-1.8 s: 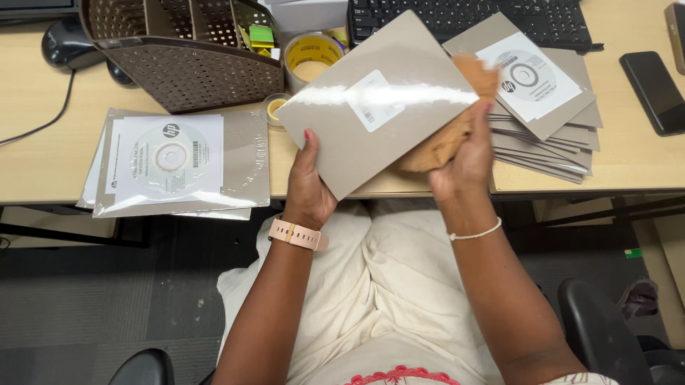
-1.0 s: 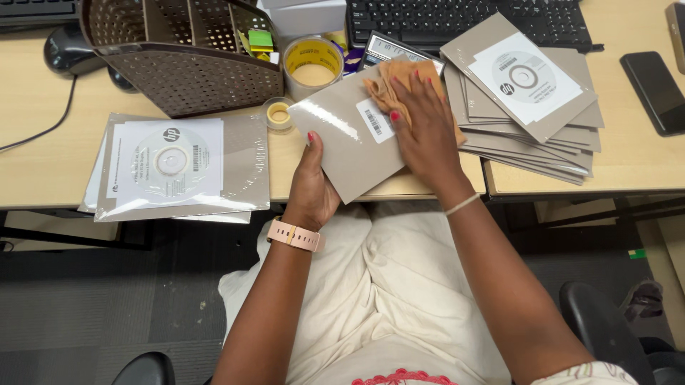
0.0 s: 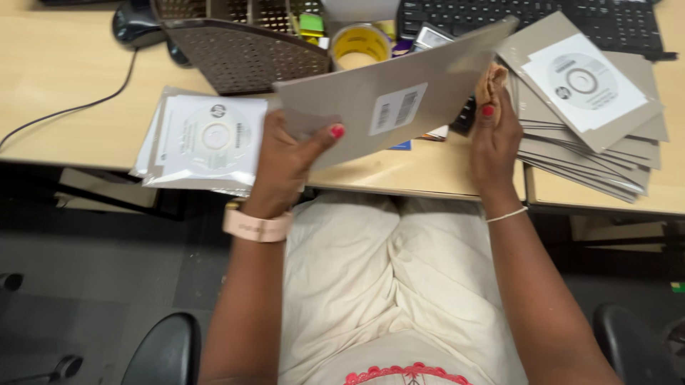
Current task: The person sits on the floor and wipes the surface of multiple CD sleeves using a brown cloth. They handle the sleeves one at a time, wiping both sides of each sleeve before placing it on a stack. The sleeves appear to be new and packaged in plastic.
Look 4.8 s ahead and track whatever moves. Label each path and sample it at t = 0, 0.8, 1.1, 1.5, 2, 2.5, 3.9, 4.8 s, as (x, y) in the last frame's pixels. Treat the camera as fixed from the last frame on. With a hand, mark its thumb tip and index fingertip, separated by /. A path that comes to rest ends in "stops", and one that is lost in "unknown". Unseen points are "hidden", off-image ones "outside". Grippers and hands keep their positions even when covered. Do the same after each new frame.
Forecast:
orange-brown cloth: (491, 86) (455, 82) (448, 90) (454, 97) (458, 113) (458, 113) (458, 113) (478, 109)
grey plastic-wrapped CD sleeve: (394, 102) (224, 143) (228, 140) (214, 141) (209, 147) stops
grey plastic-wrapped CD sleeve: (578, 81) (578, 81) (578, 81) (578, 81) (578, 81) (569, 78) (444, 157) (360, 110)
left hand: (342, 132)/(340, 112) (89, 157)/(61, 123) (259, 132)/(227, 95) (266, 157)/(253, 116) (412, 146)/(416, 108) (428, 151)/(434, 110) (390, 138)/(406, 134) (272, 127)/(305, 105)
right hand: (485, 102)/(482, 78) (461, 105)/(466, 86) (447, 109)/(447, 85) (441, 116)/(438, 90) (519, 113)/(546, 84) (572, 145)/(561, 107) (511, 108)/(517, 89) (428, 137)/(430, 110)

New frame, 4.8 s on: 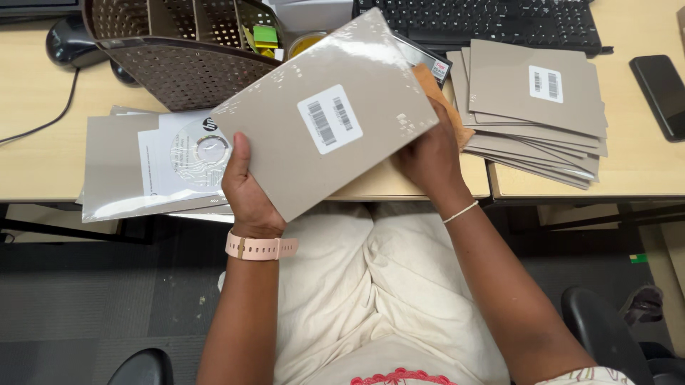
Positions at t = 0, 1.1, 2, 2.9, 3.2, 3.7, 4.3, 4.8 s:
orange-brown cloth: (441, 107) (398, 121) (364, 132) (411, 111) (352, 117) (365, 124) (364, 116) (356, 150)
grey plastic-wrapped CD sleeve: (324, 115) (372, 142) (375, 143) (372, 144) (375, 140) (376, 145) (376, 143) (370, 139)
left hand: (236, 138)/(270, 113) (296, 117)/(335, 94) (293, 123)/(338, 102) (293, 122)/(332, 94) (292, 125)/(338, 109) (293, 123)/(332, 100) (296, 123)/(344, 109) (287, 125)/(324, 98)
right hand: (397, 137)/(396, 110) (379, 150)/(374, 109) (340, 160)/(329, 118) (385, 127)/(384, 86) (333, 152)/(314, 111) (343, 160)/(334, 117) (341, 148)/(330, 106) (333, 190)/(316, 151)

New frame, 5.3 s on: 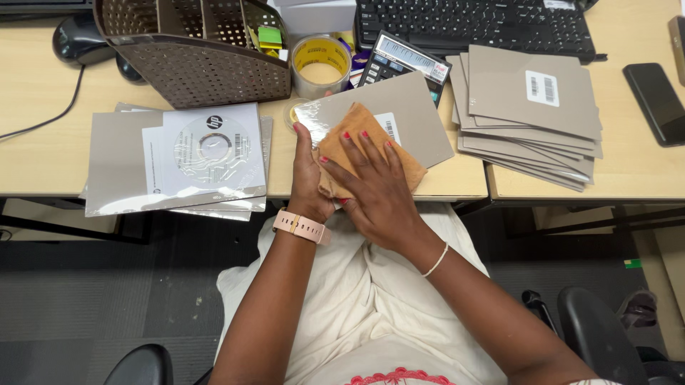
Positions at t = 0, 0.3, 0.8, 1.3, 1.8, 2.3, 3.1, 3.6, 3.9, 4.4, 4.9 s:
orange-brown cloth: (364, 152) (391, 137) (385, 138) (422, 111) (398, 101) (369, 120) (409, 102) (365, 157) (394, 116) (425, 174) (450, 113)
grey plastic-wrapped CD sleeve: (374, 138) (375, 142) (376, 143) (376, 143) (378, 145) (379, 144) (380, 145) (374, 143) (387, 100) (396, 102) (383, 135)
left hand: (293, 121)/(331, 98) (295, 121)/(333, 97) (298, 121)/(337, 99) (296, 120)/(335, 95) (298, 123)/(339, 106) (300, 125)/(342, 111) (300, 122)/(338, 100) (285, 123)/(327, 99) (292, 124)/(348, 103) (329, 132)/(340, 118) (332, 138)/(345, 125)
right hand: (346, 192)/(330, 153) (366, 169)/(359, 125) (362, 169)/(353, 127) (404, 131)/(396, 97) (374, 126)/(369, 86) (353, 153)/(337, 117) (386, 120)/(381, 84) (346, 213)/(325, 167) (392, 153)/(402, 133) (476, 121)/(454, 108) (451, 124)/(448, 105)

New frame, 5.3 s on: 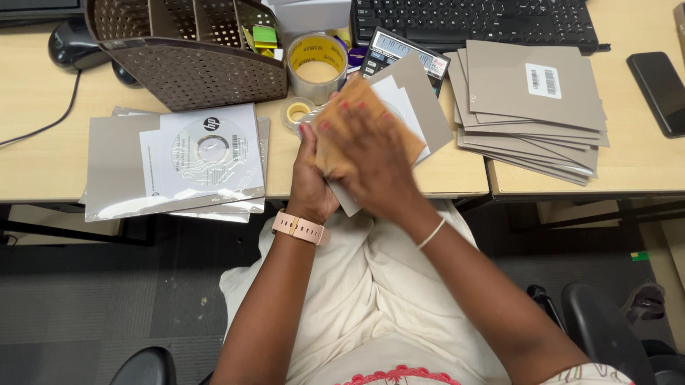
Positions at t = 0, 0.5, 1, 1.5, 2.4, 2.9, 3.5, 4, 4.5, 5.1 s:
orange-brown cloth: (364, 128) (360, 130) (402, 120) (379, 127) (350, 139) (345, 137) (382, 137) (409, 127) (374, 168) (372, 170)
left hand: (297, 122)/(335, 98) (286, 123)/(334, 108) (284, 121)/(334, 96) (286, 120)/(341, 98) (282, 125)/(333, 107) (288, 125)/(333, 110) (285, 120)/(341, 96) (283, 121)/(340, 96) stops
right hand: (338, 168)/(335, 120) (334, 172)/(318, 132) (370, 154)/(369, 113) (348, 145)/(368, 86) (331, 156)/(312, 125) (328, 155)/(306, 119) (363, 139)/(358, 97) (390, 124)/(395, 85) (353, 175)/(341, 135) (346, 186)/(337, 145)

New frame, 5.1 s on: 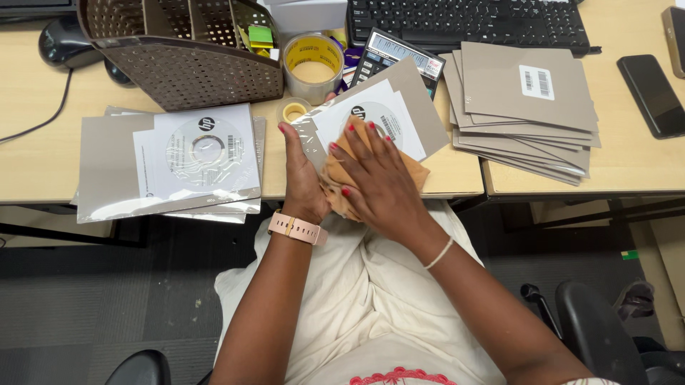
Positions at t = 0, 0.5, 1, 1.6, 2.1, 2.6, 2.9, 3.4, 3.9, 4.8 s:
orange-brown cloth: (370, 169) (407, 119) (400, 108) (353, 144) (405, 116) (354, 146) (408, 119) (357, 150) (370, 147) (354, 138)
left hand: (277, 120)/(334, 96) (279, 120)/(339, 96) (280, 119)/(341, 97) (278, 121)/(331, 101) (281, 122)/(341, 101) (278, 125)/(342, 110) (279, 123)/(340, 102) (278, 125)/(342, 110) (279, 123)/(341, 104) (282, 123)/(337, 106)
right hand: (345, 185)/(336, 144) (379, 118)/(390, 77) (381, 93)/(388, 58) (329, 159)/(320, 117) (390, 112)/(395, 73) (330, 167)/(322, 124) (386, 113)/(397, 75) (332, 166)/(324, 124) (340, 155)/(345, 108) (328, 158)/(319, 116)

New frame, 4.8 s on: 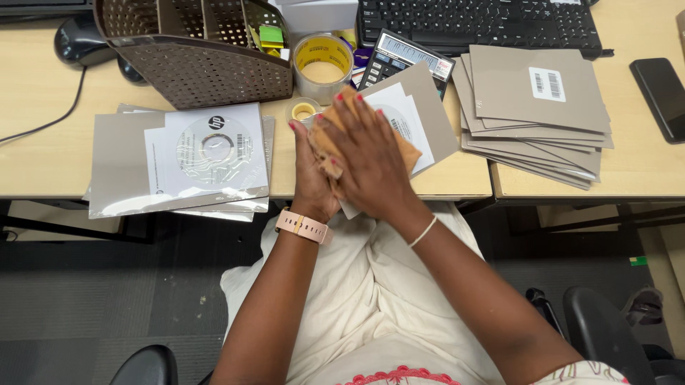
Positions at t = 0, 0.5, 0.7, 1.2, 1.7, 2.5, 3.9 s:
orange-brown cloth: (361, 137) (418, 137) (371, 173) (504, 140) (515, 109) (422, 115) (420, 110)
grey plastic-wrapped CD sleeve: (381, 138) (371, 136) (368, 134) (442, 67) (385, 107) (377, 129) (375, 127)
left hand: (289, 121)/(344, 105) (275, 124)/(334, 95) (276, 124)/(329, 98) (298, 125)/(332, 100) (309, 125)/(336, 112) (297, 124)/(344, 110) (295, 123)/(342, 112)
right hand: (335, 157)/(326, 114) (384, 145)/(400, 99) (350, 212)/(338, 154) (476, 115)/(492, 81) (536, 102)/(518, 88) (386, 118)/(400, 76) (391, 127)/(396, 83)

